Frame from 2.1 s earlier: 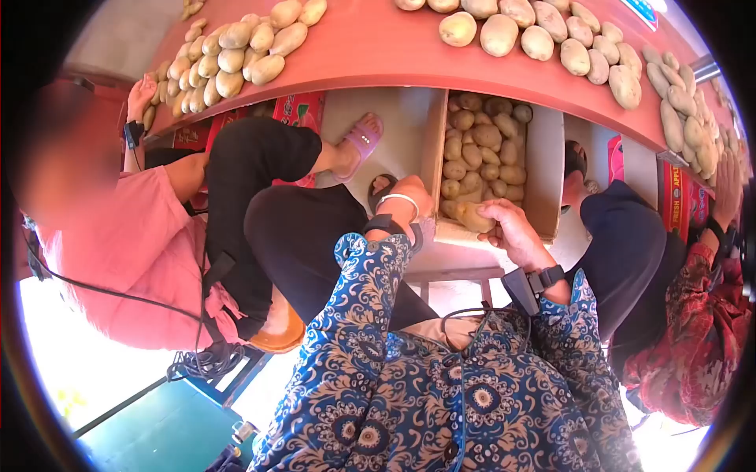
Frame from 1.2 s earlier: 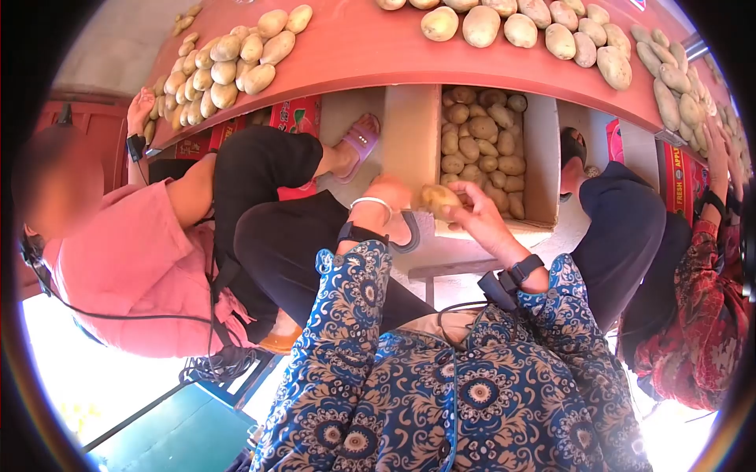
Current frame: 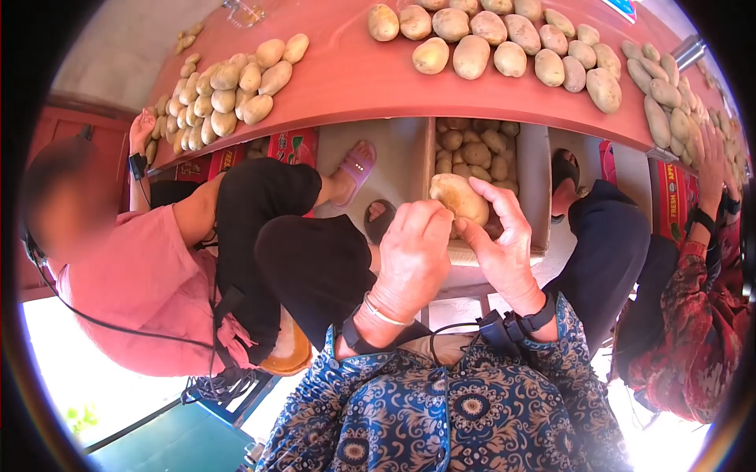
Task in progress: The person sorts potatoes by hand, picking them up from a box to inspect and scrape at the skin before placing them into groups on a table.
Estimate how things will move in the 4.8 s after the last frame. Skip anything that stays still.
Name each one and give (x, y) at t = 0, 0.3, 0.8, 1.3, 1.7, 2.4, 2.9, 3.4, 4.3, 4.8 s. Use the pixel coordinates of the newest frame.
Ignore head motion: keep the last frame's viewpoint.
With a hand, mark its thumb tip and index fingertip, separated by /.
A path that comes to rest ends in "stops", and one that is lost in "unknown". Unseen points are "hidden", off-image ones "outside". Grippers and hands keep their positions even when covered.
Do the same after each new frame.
left hand: (437, 227)/(447, 212) (428, 204)/(437, 191) (445, 218)/(456, 205) (446, 221)/(460, 204) (447, 228)/(466, 209) (432, 209)/(452, 191) (449, 217)/(464, 201) (447, 222)/(462, 207) (423, 193)/(432, 179) (419, 194)/(420, 184)
right hand: (460, 223)/(474, 183) (467, 227)/(478, 182) (476, 225)/(485, 183) (476, 226)/(485, 183) (474, 228)/(482, 183) (480, 224)/(488, 176) (489, 209)/(487, 177) (502, 196)/(479, 185) (477, 208)/(474, 182) (502, 193)/(469, 193)

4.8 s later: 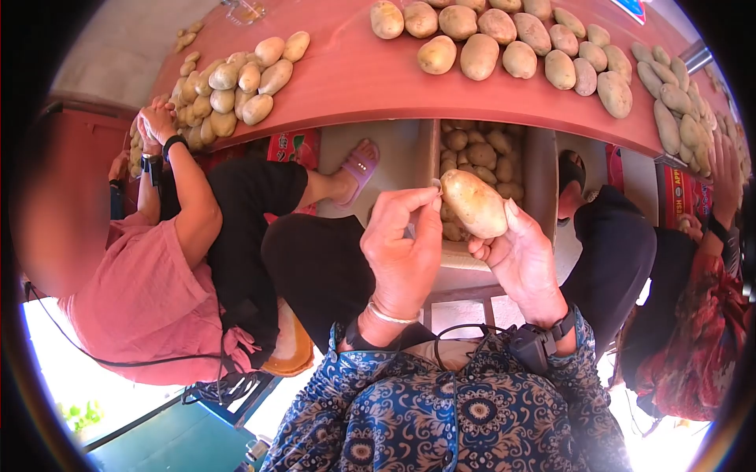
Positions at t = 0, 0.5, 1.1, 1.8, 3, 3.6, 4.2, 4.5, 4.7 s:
oblong yellow potato: (475, 203) (462, 208) (472, 203) (461, 213) (465, 215) (465, 207) (412, 250) stops
left hand: (430, 203)/(432, 192) (420, 201)/(426, 192) (428, 213)/(431, 204) (418, 215)/(426, 201) (402, 214)/(404, 208) (380, 165)/(369, 151) (360, 141)/(346, 129) (350, 142)/(338, 131) (344, 139)/(343, 139)
right hand: (516, 203)/(480, 201) (503, 208)/(471, 201) (510, 193)/(467, 191) (502, 201)/(460, 192) (507, 202)/(473, 188) (499, 203)/(475, 188) (420, 263)/(413, 240) (413, 266)/(404, 250) (418, 266)/(413, 241)

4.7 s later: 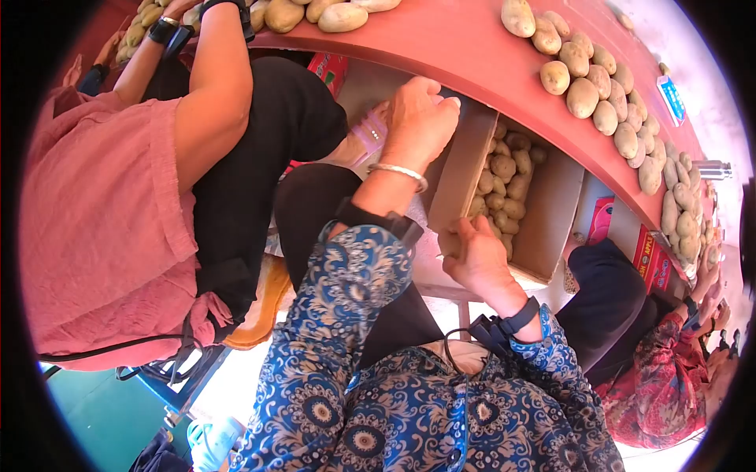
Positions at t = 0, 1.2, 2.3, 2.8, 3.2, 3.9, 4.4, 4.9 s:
oblong yellow potato: (451, 242) (483, 211) (512, 199) (515, 208) (517, 211) (513, 210) (487, 209) (482, 234)
cardboard box of potatoes: (506, 192) (508, 184) (529, 188) (527, 191) (527, 191) (525, 192) (526, 189) (522, 193)
left hand: (446, 101)/(433, 99) (401, 204)/(425, 198) (469, 203)/(464, 210) (466, 202)/(467, 211) (465, 211)/(471, 219) (457, 218)/(464, 222) (453, 216)/(461, 215) (464, 227)/(470, 220)
right hand: (453, 259)/(455, 231) (499, 214)/(493, 192) (540, 205)/(526, 181) (543, 215)/(527, 191) (547, 215)/(528, 193) (544, 215)/(523, 193) (507, 212)/(495, 190) (484, 257)/(483, 227)

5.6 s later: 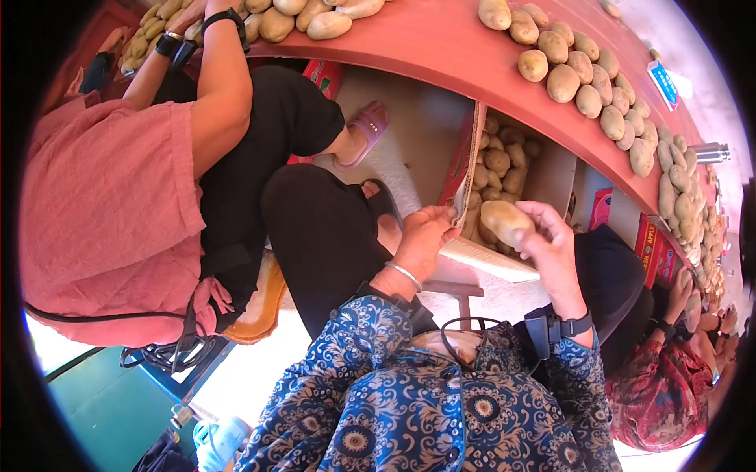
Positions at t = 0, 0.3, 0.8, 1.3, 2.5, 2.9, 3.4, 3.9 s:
oblong yellow potato: (507, 223) (502, 204) (475, 198) (458, 203) (466, 206) (475, 226) (478, 218) (488, 205)
right hand: (519, 234)/(515, 211) (533, 204)/(502, 188) (477, 226)/(483, 184) (470, 227)/(455, 200) (484, 232)/(468, 204) (491, 252)/(479, 227) (482, 239)/(494, 204) (510, 212)/(500, 204)

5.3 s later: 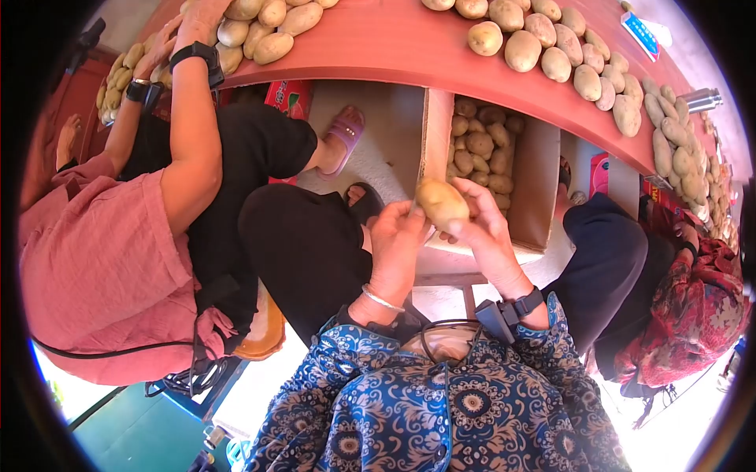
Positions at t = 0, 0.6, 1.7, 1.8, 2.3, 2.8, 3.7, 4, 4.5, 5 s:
oblong yellow potato: (442, 204) (433, 205) (456, 211) (453, 214) (470, 213) (468, 232) (436, 194) (434, 207) (440, 216) (442, 229)
left hand: (417, 208)/(420, 204) (403, 203)/(411, 201) (402, 203)/(406, 201) (402, 203)/(406, 201) (393, 203)/(398, 201) (394, 202)/(400, 201) (398, 204)/(402, 202) (400, 204)/(404, 202) (392, 204)/(395, 202) (385, 205)/(390, 201)
right hand: (453, 219)/(455, 183) (433, 231)/(444, 191) (485, 205)/(449, 205) (485, 210)/(444, 207) (515, 201)/(457, 206) (517, 223)/(451, 205) (443, 224)/(445, 188) (441, 236)/(436, 204) (447, 240)/(443, 219) (438, 243)/(440, 213)

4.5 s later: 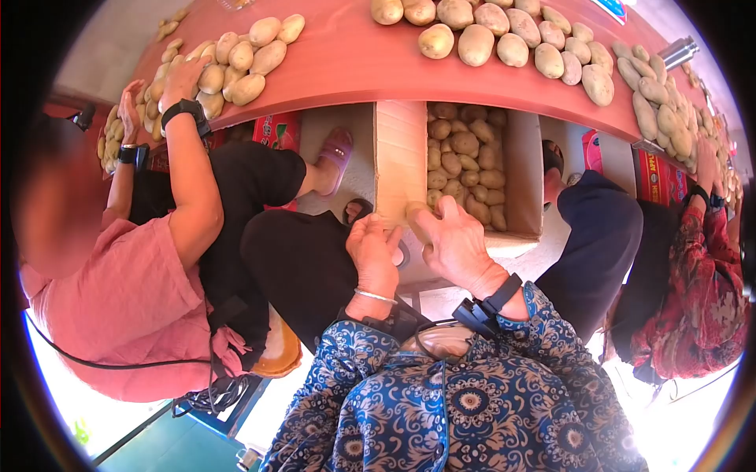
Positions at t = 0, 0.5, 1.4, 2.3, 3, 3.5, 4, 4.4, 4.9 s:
oblong yellow potato: (419, 219) (423, 231) (437, 217) (404, 227) (422, 203) (421, 219) (425, 212) (440, 197) (491, 172)
cardboard box of potatoes: (461, 175) (465, 177) (467, 176) (463, 176) (469, 176) (471, 176) (473, 178) (483, 169) (483, 169)
left hand: (376, 215)/(380, 212) (370, 217)/(375, 212) (377, 217)/(384, 210) (374, 216)/(384, 214) (389, 215)/(401, 218) (388, 217)/(397, 214) (390, 216)/(403, 217) (393, 216)/(399, 210) (383, 199)/(378, 189)
right hand: (431, 241)/(422, 221) (421, 245)/(420, 216) (459, 213)/(434, 202) (415, 251)/(414, 225) (430, 225)/(428, 205) (424, 233)/(432, 213) (427, 224)/(434, 202) (437, 203)/(450, 180) (512, 202)/(508, 159)

